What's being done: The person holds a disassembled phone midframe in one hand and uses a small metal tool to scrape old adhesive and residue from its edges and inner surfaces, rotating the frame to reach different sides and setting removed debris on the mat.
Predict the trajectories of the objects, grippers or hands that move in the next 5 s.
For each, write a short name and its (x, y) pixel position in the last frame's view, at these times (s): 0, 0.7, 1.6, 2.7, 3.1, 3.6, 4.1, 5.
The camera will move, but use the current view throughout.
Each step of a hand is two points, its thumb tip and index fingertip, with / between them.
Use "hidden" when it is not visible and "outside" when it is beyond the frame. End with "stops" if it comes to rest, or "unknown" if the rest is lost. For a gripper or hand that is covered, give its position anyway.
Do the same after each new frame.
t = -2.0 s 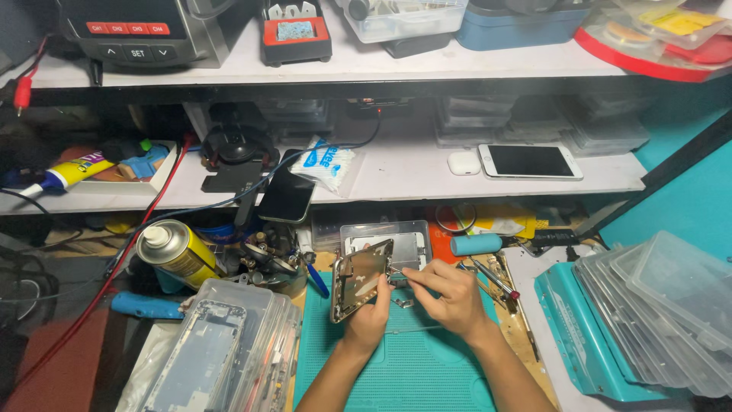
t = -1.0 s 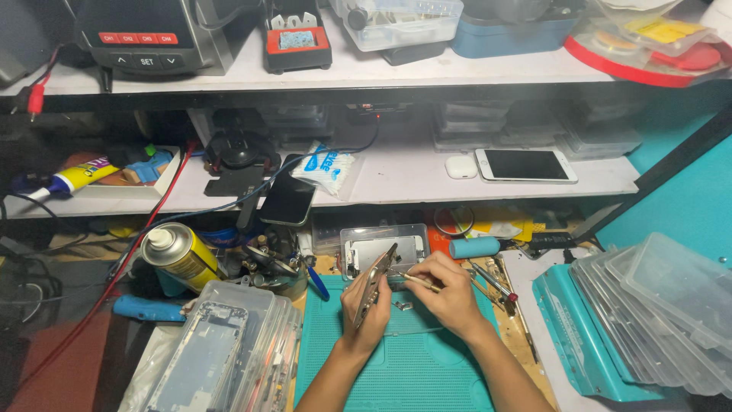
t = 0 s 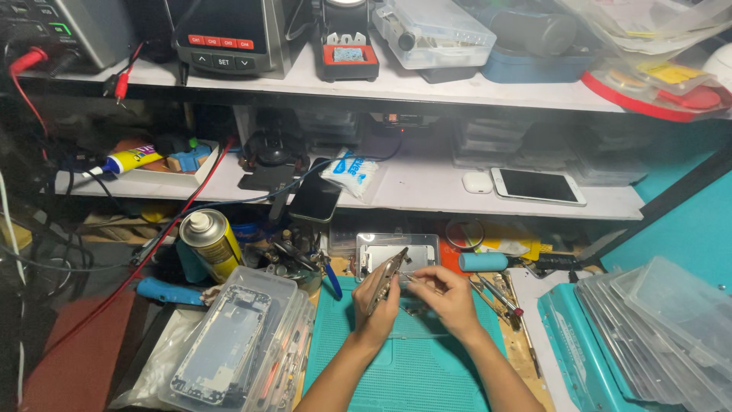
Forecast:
metal phone midframe: (387, 280) (384, 279) (383, 278) (367, 273) (352, 273) (338, 269) (344, 252) (385, 261)
small gold precision screwdriver: (421, 280) (419, 280) (419, 278) (428, 267) (431, 267) (425, 275) (434, 263) (432, 276)
left hand: (395, 275)/(395, 261) (392, 273)/(392, 258) (389, 272)/(391, 254) (382, 275)/(383, 273) (361, 265)/(360, 248) (351, 260)/(353, 257) (363, 266)/(369, 269) (404, 293)/(408, 291)
right hand: (414, 286)/(416, 277) (411, 282)/(411, 278) (407, 281)/(407, 272) (420, 267)/(420, 261) (422, 267)/(420, 256) (418, 275)/(407, 268) (426, 266)/(420, 253) (414, 280)/(412, 279)

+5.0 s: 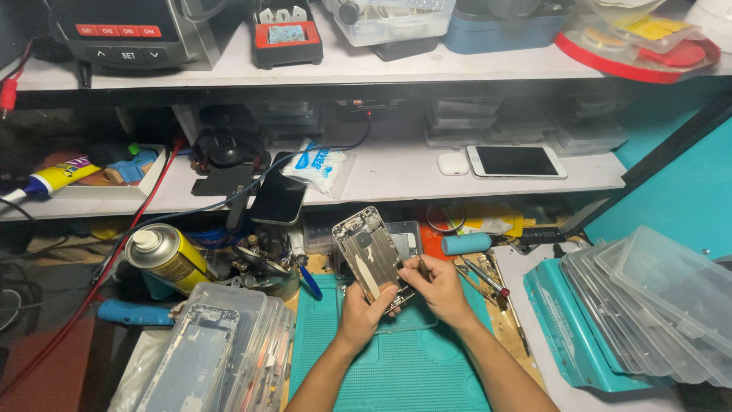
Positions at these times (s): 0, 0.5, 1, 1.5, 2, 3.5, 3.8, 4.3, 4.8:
metal phone midframe: (372, 256) (307, 260) (313, 273) (309, 283) (307, 281) (307, 280) (309, 279) (325, 246) (361, 245)
small gold precision screwdriver: (422, 267) (418, 254) (426, 262) (374, 305) (374, 285) (375, 274) (374, 276) (420, 260) (441, 255)
left hand: (394, 289)/(398, 286) (330, 261)/(339, 258) (327, 263)/(331, 255) (326, 268)/(338, 265) (328, 271)/(339, 271) (328, 271)/(336, 267) (328, 272)/(336, 267) (349, 273)/(340, 268) (371, 272)/(374, 256)
right hand: (404, 273)/(402, 271) (420, 267)/(415, 239) (410, 257)/(406, 262) (358, 306)/(354, 292) (377, 310)/(360, 297) (366, 282)/(366, 276) (365, 284)/(365, 278) (416, 266)/(414, 256) (437, 265)/(438, 249)

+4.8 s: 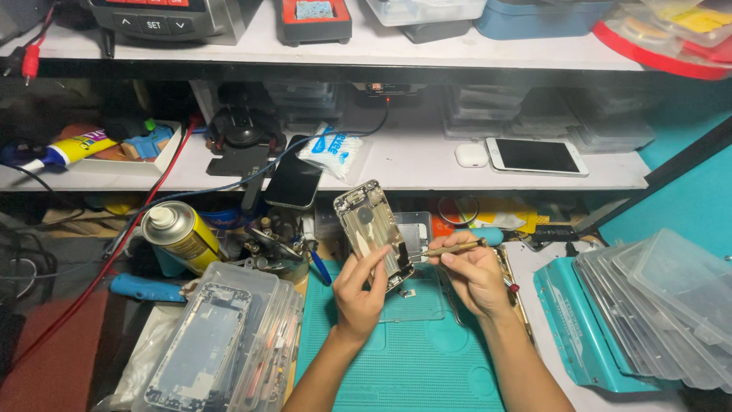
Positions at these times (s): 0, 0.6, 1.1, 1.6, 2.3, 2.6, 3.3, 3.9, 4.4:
metal phone midframe: (373, 233) (377, 239) (373, 238) (376, 236) (377, 236) (381, 235) (372, 234) (348, 234) (350, 242)
small gold precision screwdriver: (452, 248) (443, 261) (441, 264) (438, 263) (437, 264) (436, 262) (457, 235) (449, 255) (438, 253)
left hand: (381, 261)/(385, 245) (403, 272)/(393, 266) (395, 268)/(389, 264) (394, 267)/(391, 263) (395, 266)/(392, 262) (399, 265)/(391, 258) (375, 260)/(341, 227) (375, 246)/(386, 241) (385, 246)/(392, 235)
right hand: (447, 258)/(449, 242) (437, 270)/(439, 256) (432, 271)/(433, 259) (430, 271)/(431, 257) (425, 271)/(426, 258) (423, 267)/(426, 256) (462, 238)/(458, 229) (439, 259)/(464, 235) (433, 258)/(460, 236)

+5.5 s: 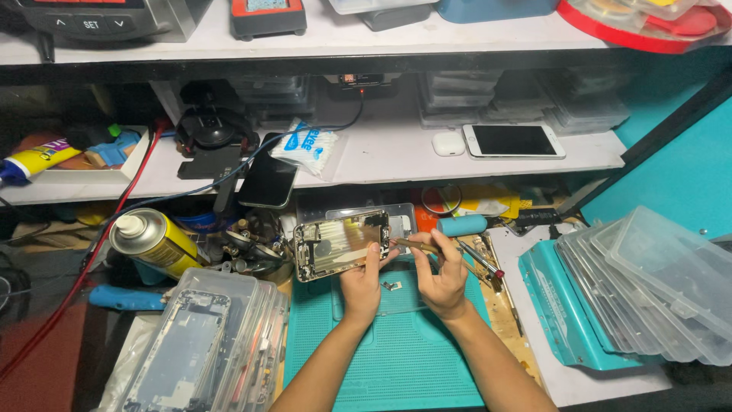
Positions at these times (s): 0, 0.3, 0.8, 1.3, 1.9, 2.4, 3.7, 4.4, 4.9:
metal phone midframe: (341, 245) (342, 246) (342, 257) (341, 256) (340, 256) (340, 255) (338, 253) (341, 252) (304, 259)
small gold precision screwdriver: (419, 246) (418, 247) (410, 250) (405, 250) (403, 250) (400, 249) (403, 249) (410, 248) (409, 250)
left hand: (375, 247)/(380, 236) (375, 248)/(379, 240) (373, 247)/(377, 243) (372, 246)/(374, 241) (371, 246)/(373, 238) (369, 244)/(372, 239) (371, 247)/(373, 242) (364, 245)/(374, 242) (317, 246)/(318, 229)
right hand: (416, 249)/(436, 230) (413, 248)/(430, 235) (402, 252)/(409, 244) (401, 255)/(403, 247) (399, 254)/(403, 244) (398, 256)/(401, 243) (399, 256)/(405, 241) (402, 248)/(408, 243) (395, 252)/(399, 249)

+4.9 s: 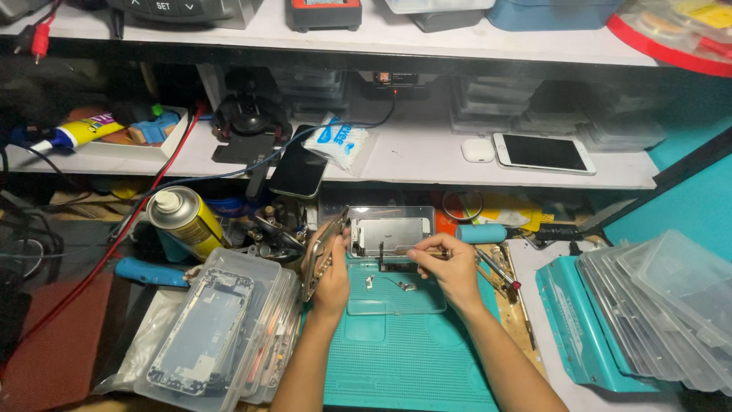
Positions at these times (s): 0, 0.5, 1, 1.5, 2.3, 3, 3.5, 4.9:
small gold precision screwdriver: (427, 253) (395, 243) (360, 264) (360, 262) (368, 258) (393, 234) (397, 241) (377, 255)
right hand: (413, 253)/(417, 251) (386, 245)/(384, 253) (360, 273)/(373, 277) (360, 268)/(373, 274) (371, 265)/(384, 273) (394, 240)/(394, 254) (389, 244)/(388, 241) (369, 262)/(369, 254)

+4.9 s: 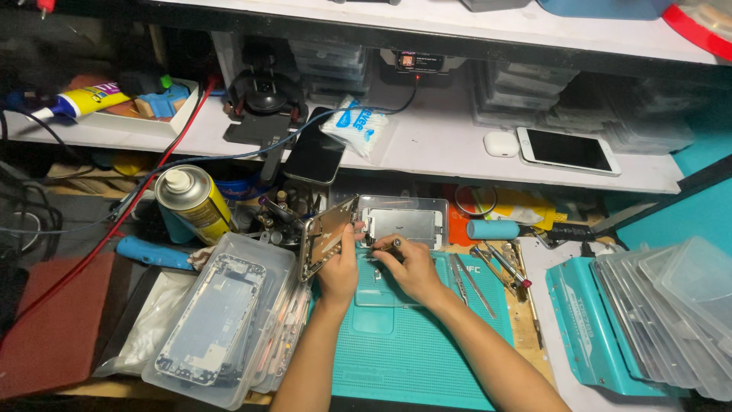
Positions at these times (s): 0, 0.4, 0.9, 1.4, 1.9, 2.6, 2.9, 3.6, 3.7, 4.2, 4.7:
metal phone midframe: (328, 237) (329, 238) (354, 227) (364, 218) (357, 229) (357, 227) (358, 228) (347, 232) (348, 233) (347, 238) (350, 239)
small gold precision screwdriver: (385, 247) (414, 235) (464, 236) (466, 234) (458, 242) stops
left hand: (348, 228)/(358, 223) (351, 229)/(359, 224) (391, 240)/(400, 243) (411, 239)/(419, 235) (406, 246)/(414, 241) (407, 247)/(414, 242) (406, 248)/(414, 244) (402, 242)/(408, 239) (403, 245)/(408, 240) stops
right hand: (376, 254)/(377, 246) (402, 242)/(403, 233) (462, 243)/(467, 229) (465, 240)/(482, 221) (454, 249)/(471, 231) stops

